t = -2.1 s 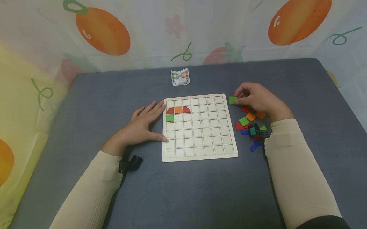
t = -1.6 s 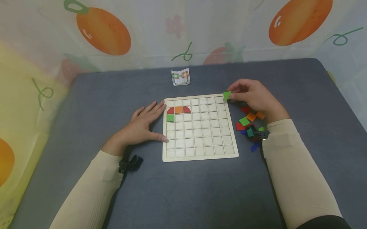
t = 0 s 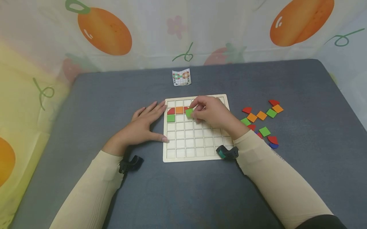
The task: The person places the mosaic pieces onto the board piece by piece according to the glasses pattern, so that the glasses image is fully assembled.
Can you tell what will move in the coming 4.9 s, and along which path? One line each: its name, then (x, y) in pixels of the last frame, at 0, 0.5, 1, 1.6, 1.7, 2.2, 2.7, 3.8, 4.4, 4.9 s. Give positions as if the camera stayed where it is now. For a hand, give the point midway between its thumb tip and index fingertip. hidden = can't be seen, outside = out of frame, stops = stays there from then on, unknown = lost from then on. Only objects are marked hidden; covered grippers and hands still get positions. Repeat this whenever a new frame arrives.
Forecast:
red quarter-circle tile: (247, 110) (247, 110) (247, 110) (247, 110) (247, 110) (247, 110) (247, 110) (248, 111) (246, 108) (226, 121)
right hand: (187, 113) (185, 116) (184, 113) (218, 102) (226, 100) (258, 95) (266, 96) (245, 112) (240, 110) (220, 124)

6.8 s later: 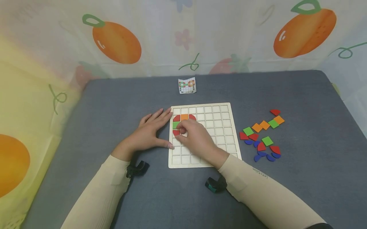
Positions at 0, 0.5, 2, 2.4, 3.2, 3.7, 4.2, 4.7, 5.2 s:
green square tile: (248, 131) (248, 131) (248, 131) (248, 131) (248, 131) (247, 130) (251, 127) (248, 120) (251, 116)
right hand: (173, 133) (175, 132) (208, 120) (228, 117) (242, 120) (241, 130) (243, 129) (244, 120) (246, 117)

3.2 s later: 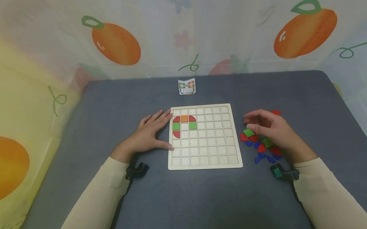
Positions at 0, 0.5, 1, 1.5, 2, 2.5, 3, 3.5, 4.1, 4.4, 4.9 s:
green square tile: (249, 132) (248, 131) (251, 128) (249, 121) (251, 117) (246, 117) (223, 123) (206, 125) (201, 125) stops
right hand: (242, 121) (242, 131) (243, 130) (244, 121) (246, 118) (242, 118) (220, 125) (202, 126) (197, 127) (198, 125) (209, 114)

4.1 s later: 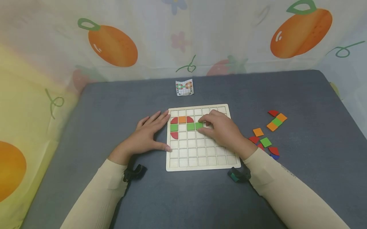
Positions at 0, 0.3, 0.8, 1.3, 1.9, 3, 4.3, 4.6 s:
orange square tile: (282, 118) (282, 118) (282, 118) (282, 118) (282, 118) (283, 117) (272, 97) (260, 97)
right hand: (195, 128) (195, 126) (206, 115) (234, 98) (268, 91) (278, 117) (267, 97) (256, 97)

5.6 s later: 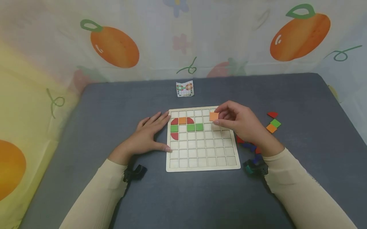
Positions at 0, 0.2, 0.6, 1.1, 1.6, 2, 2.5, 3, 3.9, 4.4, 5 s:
orange square tile: (214, 116) (204, 125) (189, 136) (184, 135) stops
red quarter-circle tile: (273, 115) (273, 115) (273, 115) (273, 115) (273, 115) (273, 115) (273, 115) (273, 115) (273, 115) (272, 114) (267, 104)
right hand: (212, 119) (202, 126) (187, 138) (181, 136) (179, 136) (181, 129) (203, 107) (243, 89) (271, 100) (265, 113) (259, 106)

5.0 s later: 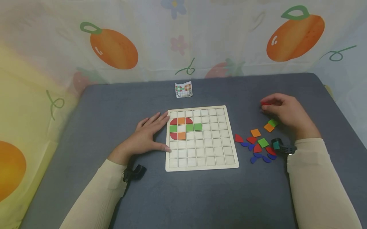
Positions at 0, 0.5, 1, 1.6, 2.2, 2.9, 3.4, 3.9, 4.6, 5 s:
red quarter-circle tile: (264, 104) (248, 107) (227, 109) (203, 120) (191, 133) stops
right hand: (257, 106) (242, 103) (224, 108) (202, 120) (189, 133) (186, 130) (193, 115) (215, 98) (260, 82) (272, 89)

